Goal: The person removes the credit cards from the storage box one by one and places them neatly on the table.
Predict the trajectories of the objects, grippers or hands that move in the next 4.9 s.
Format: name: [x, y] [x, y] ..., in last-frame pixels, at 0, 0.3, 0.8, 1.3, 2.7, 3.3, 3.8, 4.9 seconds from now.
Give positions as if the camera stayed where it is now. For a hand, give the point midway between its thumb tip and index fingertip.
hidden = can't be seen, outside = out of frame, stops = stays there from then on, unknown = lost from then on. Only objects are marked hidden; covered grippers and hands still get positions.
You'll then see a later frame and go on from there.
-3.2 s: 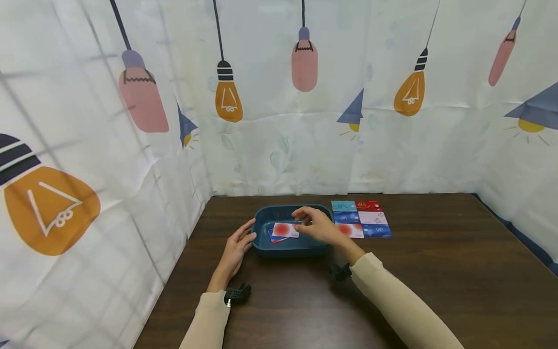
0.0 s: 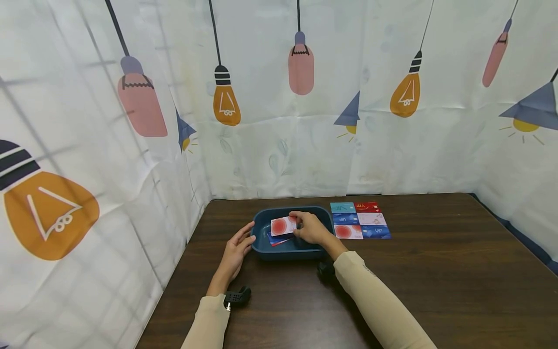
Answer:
white card with red circle: [283, 226] [283, 224] [281, 217] [290, 216] [328, 220] [338, 218] [350, 217] [352, 241]
right hand: [282, 225] [282, 222] [281, 217] [290, 215] [331, 221] [340, 218] [352, 217] [353, 240]

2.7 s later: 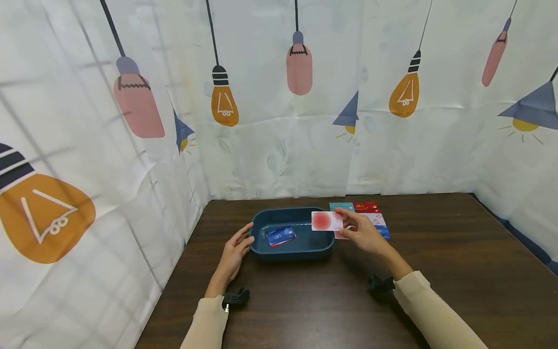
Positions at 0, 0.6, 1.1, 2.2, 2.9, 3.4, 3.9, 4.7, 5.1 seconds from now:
white card with red circle: [327, 221] [337, 219] [349, 217] [351, 242] [351, 246] stops
right hand: [329, 222] [339, 219] [351, 218] [352, 241] [353, 248] stops

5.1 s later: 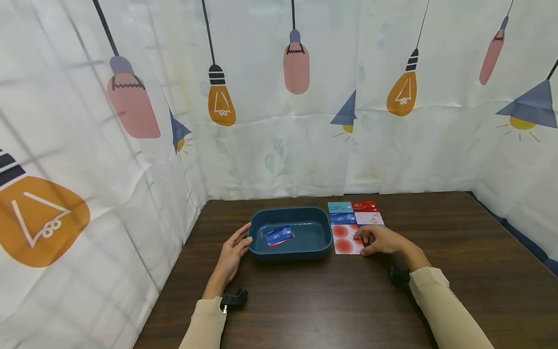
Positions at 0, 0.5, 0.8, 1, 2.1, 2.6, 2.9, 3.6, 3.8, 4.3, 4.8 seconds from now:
right hand: [351, 249] [351, 248] [347, 239] [340, 232] [275, 228] [275, 230] stops

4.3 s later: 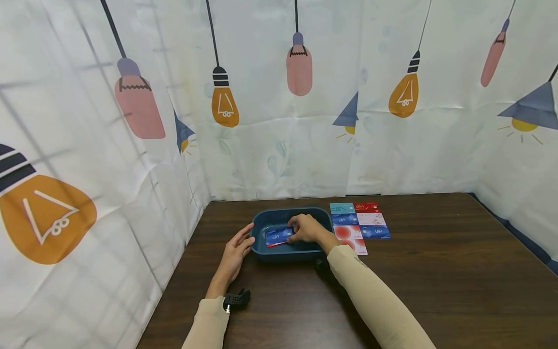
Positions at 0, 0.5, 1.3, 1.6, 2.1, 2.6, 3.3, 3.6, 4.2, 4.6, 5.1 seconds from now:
blue credit card: [280, 237] [279, 235] [279, 234] [279, 233] [278, 230] [279, 227] [283, 218] [287, 219] [299, 224] [307, 228] [318, 230]
right hand: [278, 236] [278, 235] [277, 235] [277, 232] [277, 226] [277, 222] [282, 215] [287, 216] [300, 222] [310, 225] [322, 228]

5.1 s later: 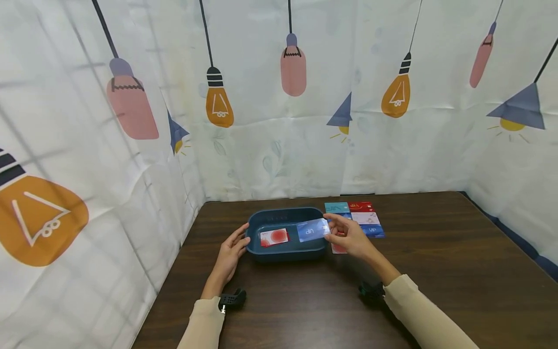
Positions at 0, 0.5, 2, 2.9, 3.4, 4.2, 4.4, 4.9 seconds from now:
blue credit card: [313, 230] [324, 230] [350, 234] [365, 239] [374, 239] [377, 244] stops
right hand: [317, 227] [327, 229] [354, 233] [371, 238] [380, 239] [383, 243] stops

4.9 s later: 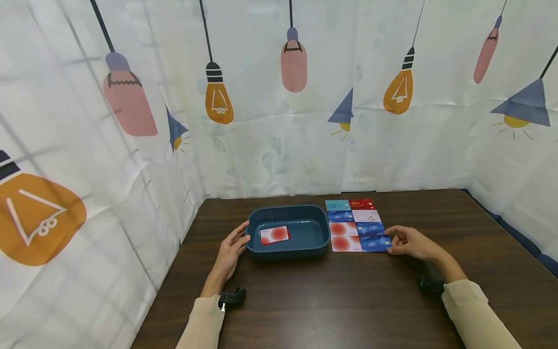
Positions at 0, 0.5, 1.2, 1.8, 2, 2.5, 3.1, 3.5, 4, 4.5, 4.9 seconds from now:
right hand: [381, 244] [381, 245] [380, 245] [381, 243] [375, 236] [344, 236] [292, 229] [276, 226] [272, 227] [273, 234] [275, 235]

